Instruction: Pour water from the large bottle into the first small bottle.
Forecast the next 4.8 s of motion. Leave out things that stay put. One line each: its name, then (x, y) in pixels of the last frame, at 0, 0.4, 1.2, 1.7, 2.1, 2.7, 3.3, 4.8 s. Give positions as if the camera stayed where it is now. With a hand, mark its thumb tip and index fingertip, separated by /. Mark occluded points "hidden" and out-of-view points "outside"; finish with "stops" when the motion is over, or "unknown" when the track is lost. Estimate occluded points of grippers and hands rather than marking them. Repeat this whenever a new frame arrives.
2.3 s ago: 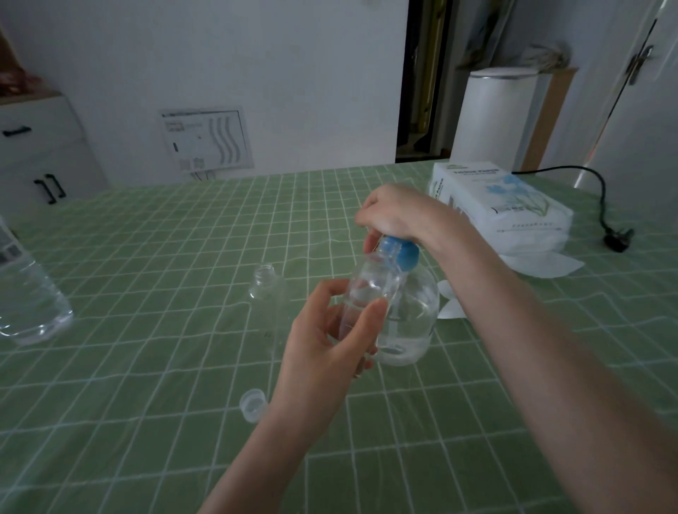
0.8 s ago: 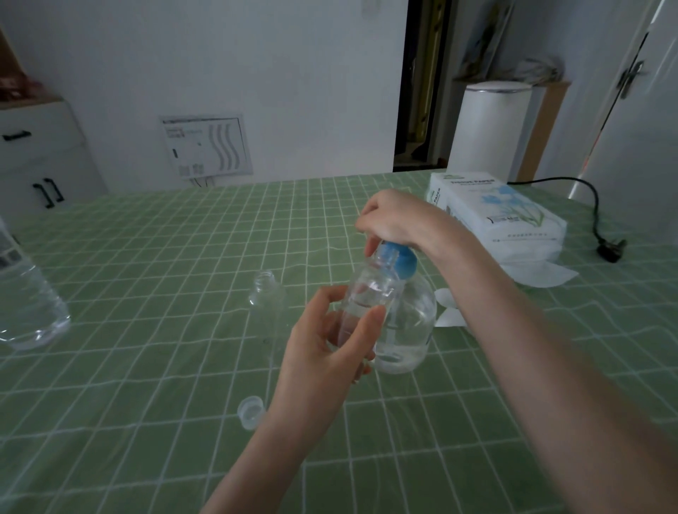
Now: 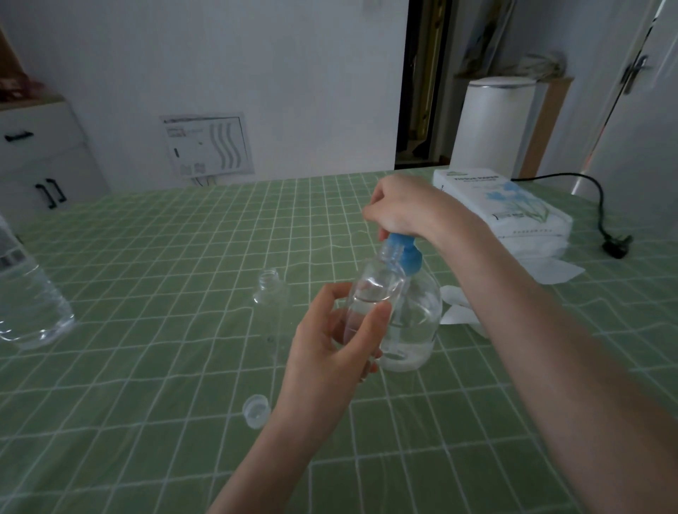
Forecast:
right hand: (366, 211)/(367, 218) (356, 224)/(363, 229) (356, 223)/(362, 230) (357, 228)/(361, 233) (361, 211)/(365, 219) (356, 221)/(362, 230) stops

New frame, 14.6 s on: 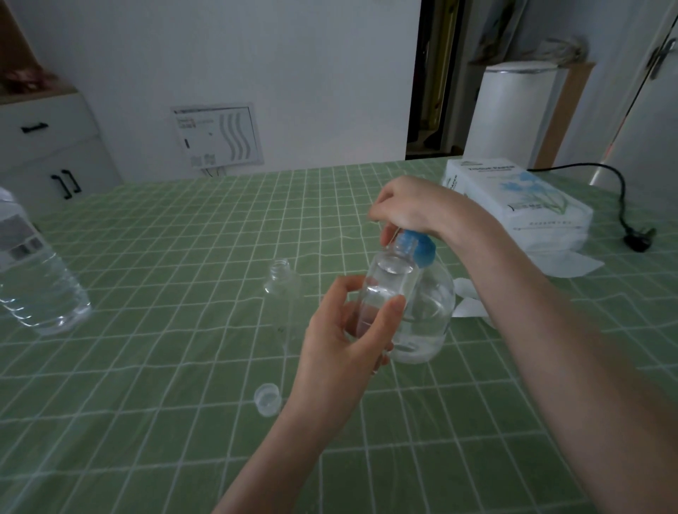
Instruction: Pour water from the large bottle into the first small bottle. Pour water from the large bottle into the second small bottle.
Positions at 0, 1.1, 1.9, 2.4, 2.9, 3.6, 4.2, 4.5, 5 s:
small clear plastic bottle: (385, 294) (384, 284) (391, 291) (309, 335) (190, 330) stops
small clear plastic bottle: (283, 304) (283, 304) (283, 304) (283, 304) (283, 304) (283, 304) (283, 304) (286, 302) (308, 284)
left hand: (408, 305)/(398, 290) (414, 304)/(389, 271) (414, 313)/(389, 278) (328, 350)/(320, 303) (201, 333)/(189, 305) (206, 340)/(200, 317) (285, 332)/(250, 305) (305, 297)/(269, 285) (328, 280)/(308, 262)
right hand: (368, 211)/(374, 220) (355, 202)/(354, 211) (375, 205)/(367, 213) (405, 204)/(383, 239) (403, 200)/(377, 242) (406, 198)/(377, 242) (405, 201)/(374, 243) stops

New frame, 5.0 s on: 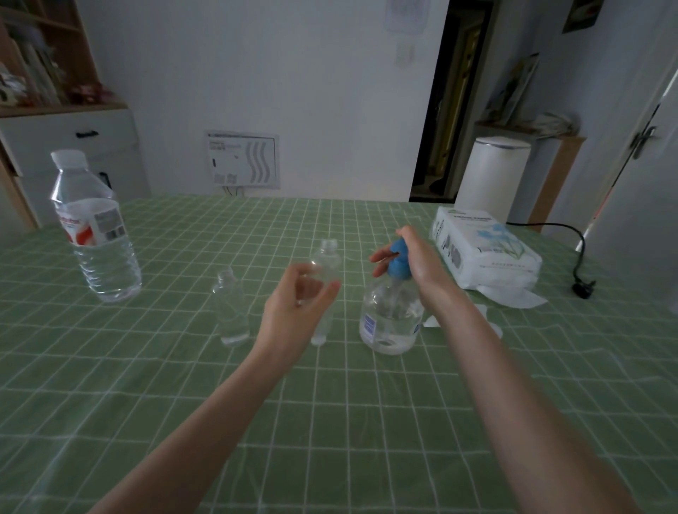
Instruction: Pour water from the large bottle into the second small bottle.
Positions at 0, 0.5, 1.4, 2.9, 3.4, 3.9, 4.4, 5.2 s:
small clear plastic bottle: (322, 280) (367, 286) (371, 284) (375, 285) (374, 289) (373, 290) (375, 287) (376, 283)
left hand: (336, 279)/(322, 267) (384, 288)/(377, 283) (385, 280)/(385, 278) (390, 286)/(386, 283) (391, 291)/(385, 285) (390, 290)/(385, 286) (392, 289)/(387, 284) (393, 283)/(388, 281)
right hand: (392, 234)/(371, 262) (395, 231)/(382, 254) (364, 222)/(368, 248) (367, 226)/(371, 232) (367, 237)/(371, 243) (366, 238)/(370, 243) (365, 232)/(369, 241) (367, 233)/(363, 251)

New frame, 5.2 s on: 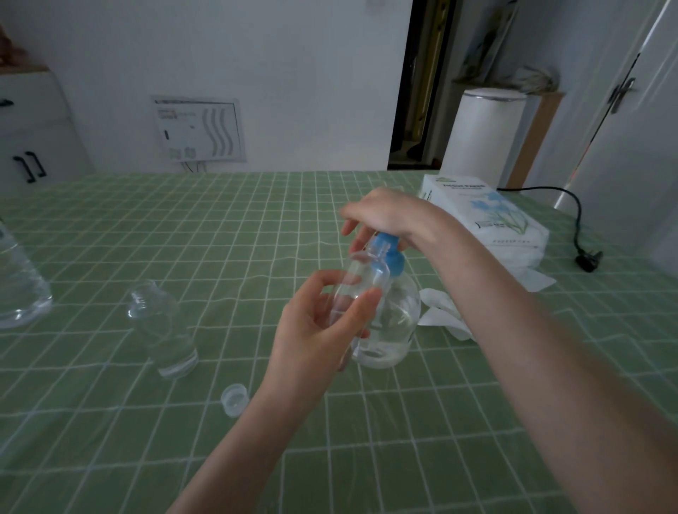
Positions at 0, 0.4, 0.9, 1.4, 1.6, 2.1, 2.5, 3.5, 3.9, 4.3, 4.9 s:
right hand: (342, 215)/(338, 238) (345, 236)/(346, 242) (347, 230)/(350, 235) (342, 222)/(346, 227) (343, 231)/(349, 229) (346, 225)/(347, 229) (346, 224)/(349, 231) (346, 224)/(347, 227) (347, 227)/(350, 230) (349, 227)/(348, 229) (346, 223)/(346, 227)

